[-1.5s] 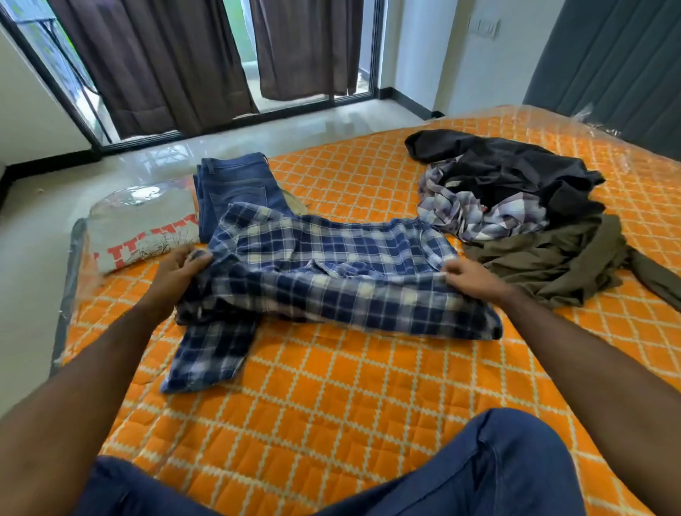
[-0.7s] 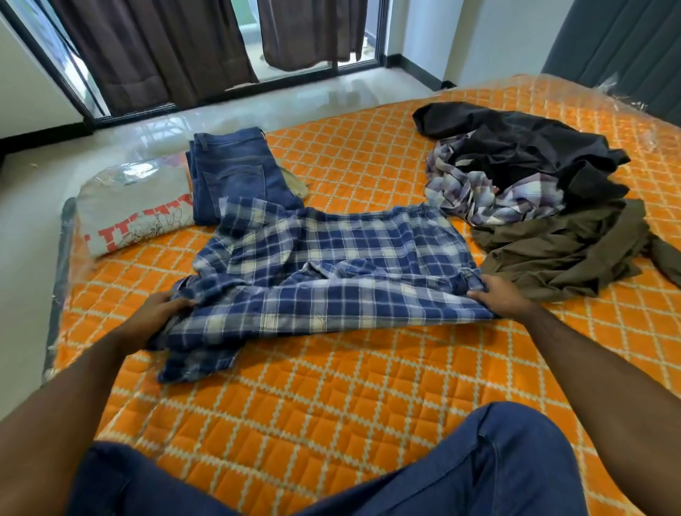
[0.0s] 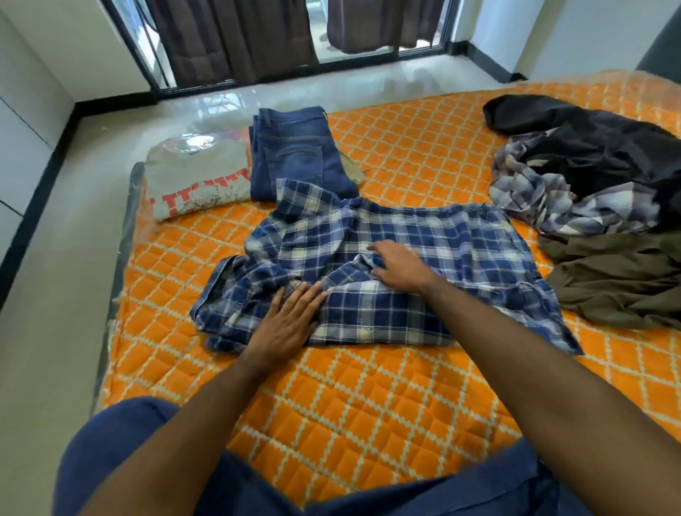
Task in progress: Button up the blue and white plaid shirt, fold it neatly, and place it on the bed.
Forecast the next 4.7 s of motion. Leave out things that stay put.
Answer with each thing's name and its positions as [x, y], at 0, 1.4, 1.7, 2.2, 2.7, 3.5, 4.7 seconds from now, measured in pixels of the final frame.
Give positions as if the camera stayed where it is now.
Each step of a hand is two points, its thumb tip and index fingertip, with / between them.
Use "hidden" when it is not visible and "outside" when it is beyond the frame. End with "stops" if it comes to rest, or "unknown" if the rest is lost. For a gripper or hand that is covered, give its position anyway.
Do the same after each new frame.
blue and white plaid shirt: [372, 277] [373, 275] [370, 276] [371, 276] [381, 279] [386, 279] [401, 284]
left hand: [314, 322]/[319, 294] [298, 301]/[287, 262] [304, 289]/[291, 271] [359, 272]/[358, 283] [321, 260]/[303, 267] [384, 304]/[375, 294] [278, 338]/[299, 291]
right hand: [372, 271]/[370, 250] [449, 271]/[463, 275] [460, 286]/[465, 288] [468, 295]/[471, 293] [489, 319]/[497, 322] [522, 298]/[545, 283] [442, 349]/[436, 303]

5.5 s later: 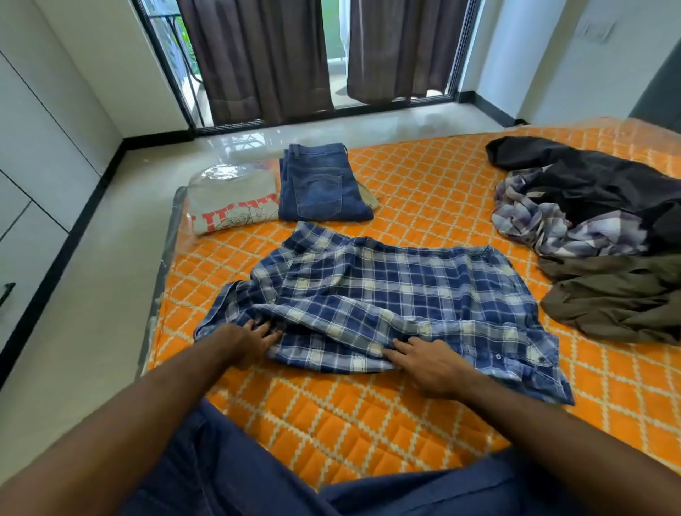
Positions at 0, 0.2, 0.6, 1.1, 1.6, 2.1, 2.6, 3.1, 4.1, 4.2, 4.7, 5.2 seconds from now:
blue and white plaid shirt: [388, 311] [386, 312] [376, 318] [363, 312] [353, 310] [360, 297] [373, 302] [377, 306] [370, 318] [367, 317] [366, 317] [370, 313]
left hand: [247, 353]/[279, 329] [262, 313]/[267, 315] [302, 255]/[282, 233] [302, 289]/[312, 278] [265, 288]/[260, 284] [261, 286]/[258, 284] [255, 257]/[247, 256] [267, 333]/[285, 318] [324, 297]/[314, 297] [328, 287]/[330, 278] [350, 277]/[344, 258] [384, 289]/[405, 266]
right hand: [399, 366]/[381, 343] [386, 340]/[389, 335] [372, 249]/[366, 248] [308, 221]/[320, 235] [290, 236]/[294, 231] [374, 174]/[375, 169] [396, 177]/[398, 149] [327, 367]/[318, 333] [386, 298]/[381, 297] [398, 279]/[394, 274] [482, 267]/[507, 263] [510, 276]/[526, 291]

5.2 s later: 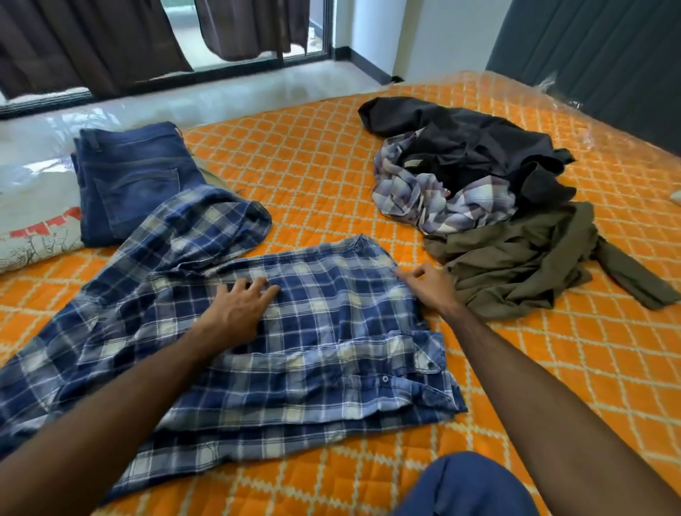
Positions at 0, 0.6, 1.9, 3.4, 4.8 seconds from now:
left hand: [255, 317]/[277, 282] [360, 338]/[342, 301] [361, 322]/[360, 283] [158, 312]/[144, 278] [129, 265]/[142, 262]
right hand: [396, 269]/[415, 283] [400, 308]/[418, 313] [370, 254]/[379, 257] [295, 189]/[319, 163] [400, 267]/[386, 258]

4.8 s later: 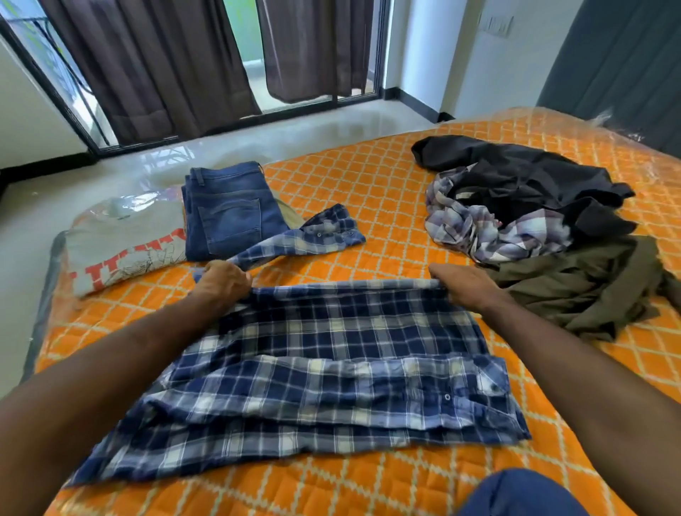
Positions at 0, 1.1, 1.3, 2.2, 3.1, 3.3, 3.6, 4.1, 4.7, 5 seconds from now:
blue and white plaid shirt: [314, 367] [310, 387] [314, 390] [268, 392] [294, 395] [293, 393] [300, 388] [306, 387] [301, 387] [293, 386]
left hand: [227, 277]/[235, 275] [267, 353]/[260, 339] [184, 343]/[187, 330] [183, 355]/[172, 351] [181, 383]/[171, 377] [166, 365]/[164, 365] [170, 362]/[170, 361] [211, 336]/[197, 341] [249, 340]/[248, 320] [293, 396]/[288, 368]
right hand: [454, 291]/[442, 281] [420, 342]/[403, 344] [343, 333]/[328, 339] [212, 342]/[218, 327] [297, 321]/[307, 319] [333, 344]/[343, 338] [372, 350]/[380, 338] [361, 335]/[364, 332] [356, 328]/[351, 328] [353, 330]/[357, 321]

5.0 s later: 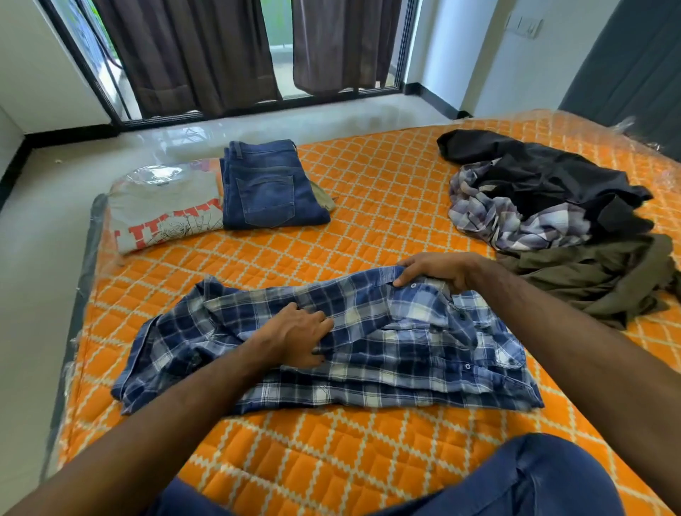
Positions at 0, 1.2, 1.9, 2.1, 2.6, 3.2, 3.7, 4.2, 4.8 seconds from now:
blue and white plaid shirt: [330, 343] [328, 345] [333, 345] [332, 345] [326, 346] [349, 351] [328, 350] [326, 349] [334, 352]
left hand: [327, 353]/[322, 329] [354, 348]/[355, 312] [407, 350]/[408, 313] [407, 351]/[408, 314] [382, 343]/[383, 308] [203, 363]/[206, 320] [167, 386]/[164, 370] [161, 400]/[161, 381] [199, 307]/[215, 274]
right hand: [392, 292]/[391, 289] [450, 299]/[449, 289] [471, 299]/[481, 304] [461, 300]/[488, 316] [434, 311]/[433, 289] [286, 339]/[292, 305] [238, 371]/[219, 351] [235, 383]/[210, 364] [245, 326]/[244, 297]

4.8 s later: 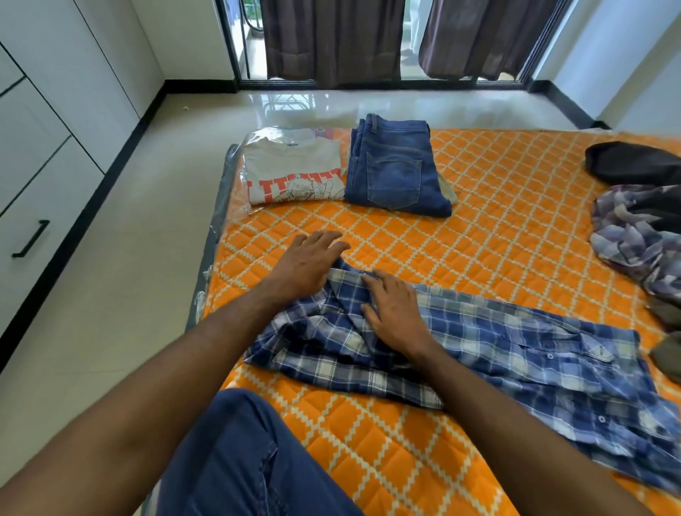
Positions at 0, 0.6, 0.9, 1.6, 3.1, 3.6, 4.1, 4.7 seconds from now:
blue and white plaid shirt: [452, 356] [440, 349] [440, 350] [434, 351] [444, 351] [440, 350] [446, 350] [460, 353]
left hand: [322, 273]/[344, 245] [332, 276]/[325, 275] [329, 283]/[321, 279] [333, 271]/[309, 279] [425, 317]/[398, 281] [500, 356]/[484, 313] [603, 393]/[591, 348] [621, 419]/[609, 369]
right hand: [363, 303]/[366, 274] [355, 281]/[362, 287] [353, 273]/[362, 280] [374, 282]/[401, 290] [578, 334]/[610, 348] [594, 365]/[613, 357] [662, 362]/[667, 380] [628, 380]/[635, 371]

